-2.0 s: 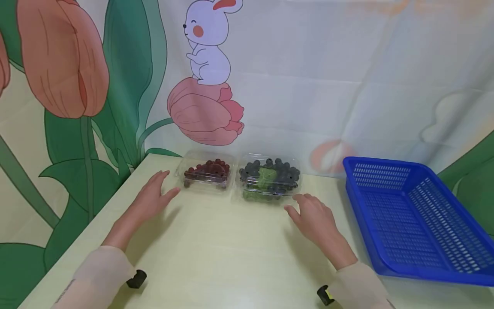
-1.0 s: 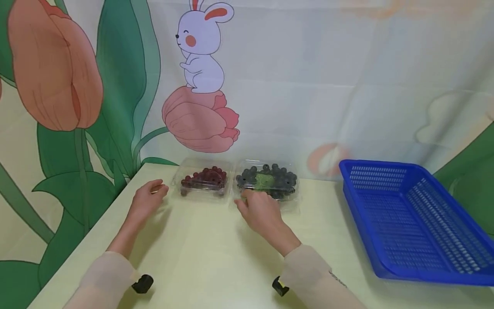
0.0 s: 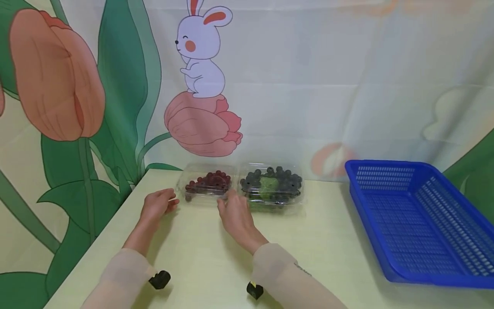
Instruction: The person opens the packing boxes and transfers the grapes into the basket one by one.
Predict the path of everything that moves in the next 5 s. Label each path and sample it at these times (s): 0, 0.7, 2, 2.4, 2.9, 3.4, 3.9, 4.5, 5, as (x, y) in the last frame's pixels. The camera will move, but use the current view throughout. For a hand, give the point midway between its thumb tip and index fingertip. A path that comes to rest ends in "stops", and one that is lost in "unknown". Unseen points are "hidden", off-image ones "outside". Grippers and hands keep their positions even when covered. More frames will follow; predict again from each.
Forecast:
clear plastic box of red grapes: (208, 185) (207, 185) (200, 198) (199, 203) (200, 212) (199, 219) (201, 228) (208, 235) (218, 239)
left hand: (175, 186) (179, 186) (174, 204) (170, 209) (172, 217) (169, 226) (168, 233) (172, 240) (180, 244)
right hand: (219, 193) (219, 194) (219, 205) (215, 209) (219, 216) (219, 227) (222, 238) (228, 246) (239, 251)

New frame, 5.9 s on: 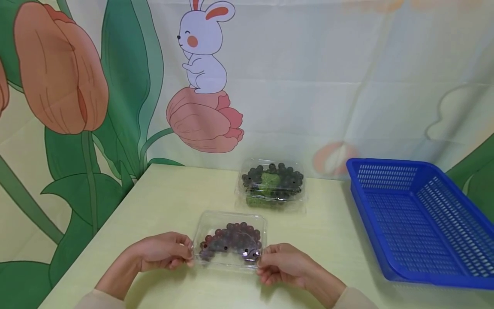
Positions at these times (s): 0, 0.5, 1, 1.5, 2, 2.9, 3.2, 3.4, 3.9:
clear plastic box of red grapes: (231, 241) (242, 245) (249, 248) (257, 250) (265, 252) (269, 254) stops
left hand: (192, 243) (202, 246) (209, 248) (216, 251) (223, 254) (227, 256) unknown
right hand: (252, 253) (264, 257) (273, 260) (282, 263) (289, 264) (294, 265) stops

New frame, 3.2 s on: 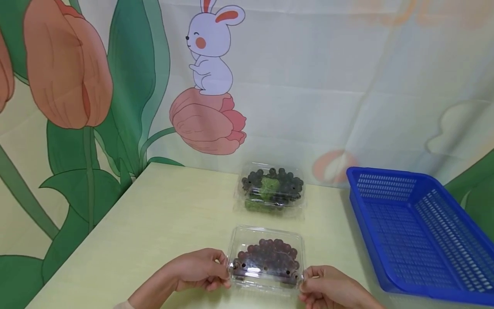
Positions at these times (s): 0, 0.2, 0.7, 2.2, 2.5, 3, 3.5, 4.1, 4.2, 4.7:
right hand: (290, 272) (290, 272) (290, 272) (282, 252) (271, 252) (250, 252) (231, 254) (227, 252) (227, 253) (227, 259)

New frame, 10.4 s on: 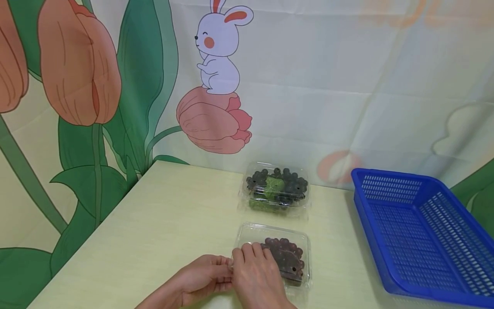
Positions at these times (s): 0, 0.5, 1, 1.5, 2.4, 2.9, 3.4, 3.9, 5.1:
right hand: (233, 251) (234, 250) (235, 248) (239, 248) (250, 246) (255, 249) (258, 252) (261, 253) (275, 253)

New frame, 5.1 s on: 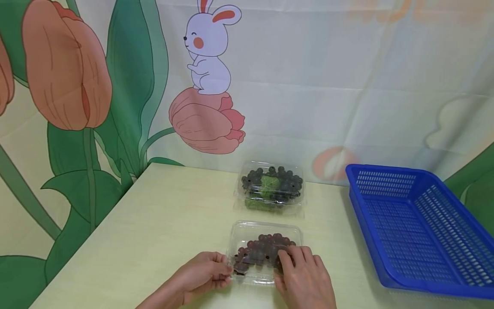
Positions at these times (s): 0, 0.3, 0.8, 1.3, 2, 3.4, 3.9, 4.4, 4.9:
clear plastic box of red grapes: (266, 253) (266, 253) (265, 253) (266, 253) (266, 253) (266, 254) (265, 256) (265, 260) (264, 264)
left hand: (227, 256) (227, 257) (228, 257) (228, 257) (228, 257) (228, 258) (227, 259) (226, 263) (225, 267)
right hand: (272, 251) (276, 252) (276, 255) (276, 256) (275, 258) (276, 261) (275, 264) (275, 267) (275, 269)

